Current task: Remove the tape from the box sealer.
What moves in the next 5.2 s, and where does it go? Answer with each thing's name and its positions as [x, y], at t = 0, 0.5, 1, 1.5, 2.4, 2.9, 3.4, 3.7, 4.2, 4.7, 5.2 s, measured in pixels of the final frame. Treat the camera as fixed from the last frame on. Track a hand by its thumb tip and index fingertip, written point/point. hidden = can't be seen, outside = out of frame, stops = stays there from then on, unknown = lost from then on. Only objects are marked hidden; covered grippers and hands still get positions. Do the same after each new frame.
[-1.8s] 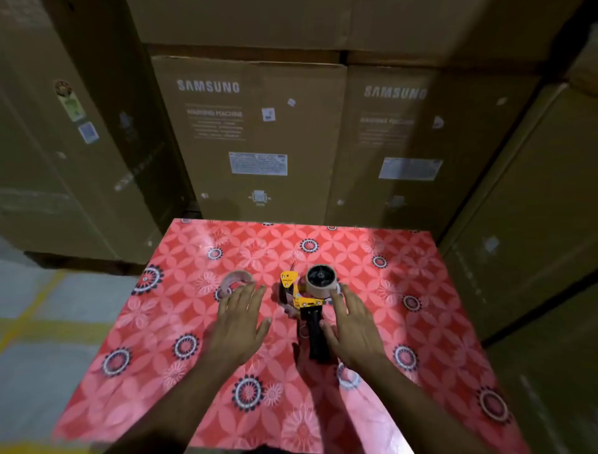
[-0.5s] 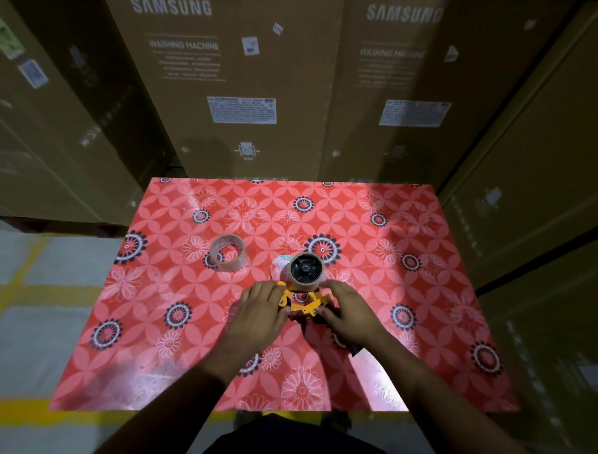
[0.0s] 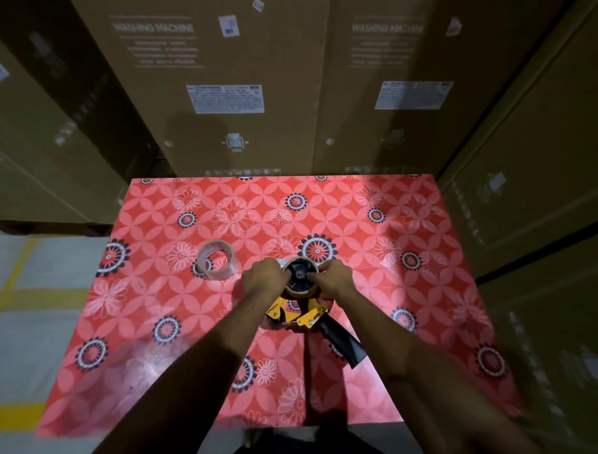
yellow and black tape dispenser: [307, 314] [306, 315] [308, 317] [302, 320] [299, 323] stops
left hand: [289, 270]/[279, 279] [287, 270]/[278, 277] [278, 254]/[293, 272] [276, 248]/[293, 273] [286, 247]/[302, 276] [276, 251]/[300, 280] [275, 248]/[302, 282] [273, 251]/[302, 280] [277, 246]/[302, 277] [277, 246]/[300, 276] [266, 254]/[295, 273]
right hand: [311, 277]/[314, 280] [315, 278]/[320, 273] [298, 293]/[308, 265] [294, 291]/[312, 261] [290, 296]/[314, 260] [289, 296]/[316, 258] [290, 296]/[320, 258] [291, 293]/[319, 264] [287, 291]/[317, 263] [286, 293]/[314, 261] [295, 294]/[316, 271]

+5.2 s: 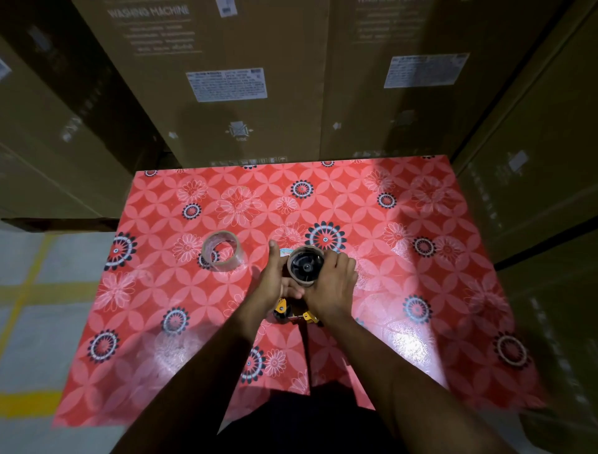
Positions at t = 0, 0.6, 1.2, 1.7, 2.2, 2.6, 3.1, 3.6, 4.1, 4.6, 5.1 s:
left hand: [271, 243]/[302, 262] [271, 240]/[309, 269] [301, 283]/[291, 253] [294, 291]/[289, 265] [296, 292]/[292, 257] [296, 292]/[292, 255] [298, 294]/[292, 261] [301, 295]/[292, 260] [309, 297]/[293, 261] [296, 292]/[287, 259] [296, 287]/[289, 258]
right hand: [303, 284]/[324, 259] [296, 286]/[328, 251] [295, 285]/[321, 258] [292, 286]/[313, 250] [297, 283]/[315, 249] [297, 284]/[318, 253] [294, 282]/[324, 257] [292, 282]/[318, 253] [292, 282]/[320, 253] [292, 282]/[320, 253] [291, 282]/[316, 251]

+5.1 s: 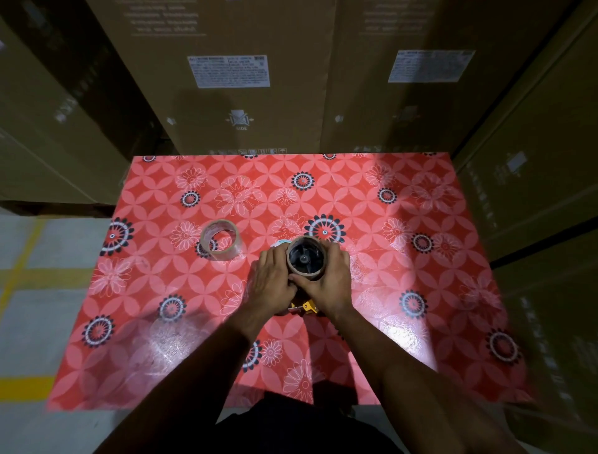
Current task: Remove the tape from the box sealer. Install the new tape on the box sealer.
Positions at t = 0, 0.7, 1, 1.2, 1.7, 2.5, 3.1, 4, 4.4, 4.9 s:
yellow and black tape dispenser: [307, 305] [310, 304] [310, 304] [311, 303] [319, 298] [299, 279] [294, 277] [310, 403] stops
brownish tape roll: [306, 257] [307, 254] [307, 256] [309, 252] [348, 242] [369, 241] stops
clear tape roll: [221, 240] [221, 240] [221, 240] [221, 240] [221, 240] [221, 240] [221, 246] [278, 301] [285, 311] [286, 317]
left hand: [294, 279]/[288, 250] [300, 276]/[288, 249] [303, 275]/[291, 249] [300, 271]/[289, 254] [306, 273]/[293, 252] [274, 303]/[273, 284] [211, 266]/[228, 234] [266, 296]/[269, 276] [278, 299]/[279, 282] [280, 320]/[277, 294]
right hand: [290, 274]/[316, 244] [292, 267]/[314, 238] [293, 268]/[313, 241] [295, 265]/[317, 239] [330, 252]/[361, 235] [310, 303]/[302, 271] [297, 288]/[302, 256] [286, 296]/[280, 275] [297, 288]/[286, 274] [293, 299]/[293, 292]

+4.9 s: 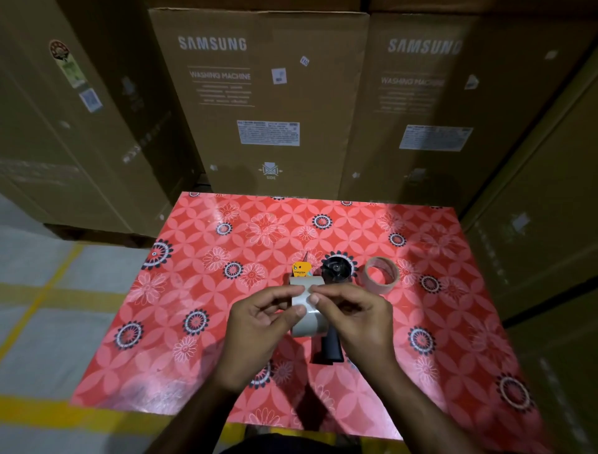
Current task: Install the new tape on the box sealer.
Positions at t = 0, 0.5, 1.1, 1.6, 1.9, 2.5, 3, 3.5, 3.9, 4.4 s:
clear tape roll: [307, 309] [306, 309] [307, 311] [317, 319] [310, 319] [309, 328] [310, 333] [312, 333] [309, 327] [312, 320]
left hand: [302, 312]/[301, 290] [296, 303]/[301, 286] [302, 316]/[298, 279] [316, 333]/[308, 289] [310, 331]/[302, 289] [308, 319]/[304, 302] [300, 314]/[302, 318] [290, 302]/[295, 303] [279, 293]/[286, 297] [258, 278]/[267, 281]
right hand: [314, 298]/[314, 291] [311, 299]/[308, 285] [315, 304]/[310, 288] [331, 286]/[318, 289] [317, 314]/[312, 293] [325, 300]/[310, 300] [312, 332]/[317, 277] [297, 318]/[295, 317] [303, 325]/[295, 319] [317, 323]/[313, 323]

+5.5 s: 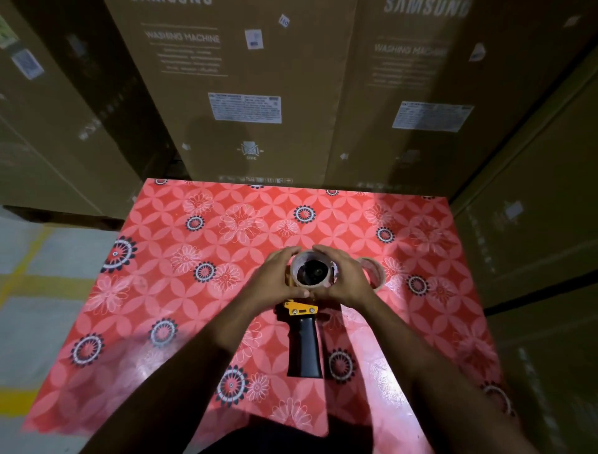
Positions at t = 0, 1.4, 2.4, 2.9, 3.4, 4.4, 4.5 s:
left hand: [312, 297]/[300, 247] [321, 289]/[304, 247] [314, 284]/[309, 254] [277, 313]/[280, 289] [276, 328]/[269, 338] [299, 295]/[299, 288] [299, 295]/[298, 290]
right hand: [307, 292]/[314, 250] [315, 295]/[328, 250] [320, 288]/[324, 259] [290, 335]/[303, 304] [303, 350]/[302, 302] [306, 354]/[306, 315] [305, 356]/[306, 312]

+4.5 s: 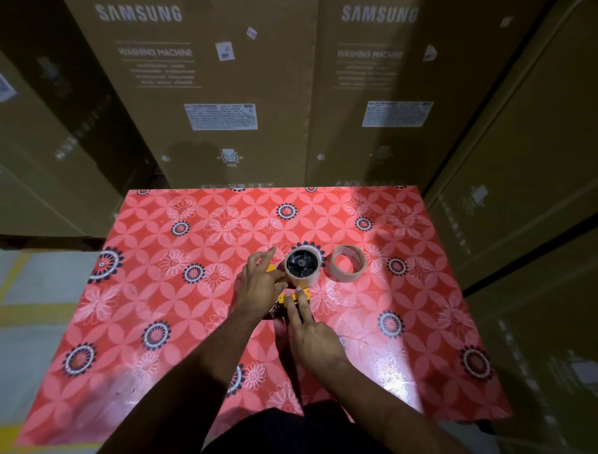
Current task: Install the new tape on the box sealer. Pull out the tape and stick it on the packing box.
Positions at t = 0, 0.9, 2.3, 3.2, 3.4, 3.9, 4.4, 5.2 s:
yellow and black tape dispenser: [292, 296] [292, 296] [290, 297] [287, 299] [286, 299] [280, 298] [277, 292] [292, 299]
left hand: [287, 284]/[285, 280] [292, 290]/[282, 277] [284, 287]/[277, 272] [257, 318]/[247, 299] [221, 320]/[216, 302] [213, 328]/[205, 325] [214, 331]/[201, 330] [188, 338]/[185, 328]
right hand: [297, 340]/[295, 299] [295, 343]/[292, 299] [302, 358]/[293, 316] [318, 328]/[298, 288] [322, 339]/[303, 298] [294, 341]/[295, 312] [272, 295]/[285, 273] [308, 295]/[288, 325]

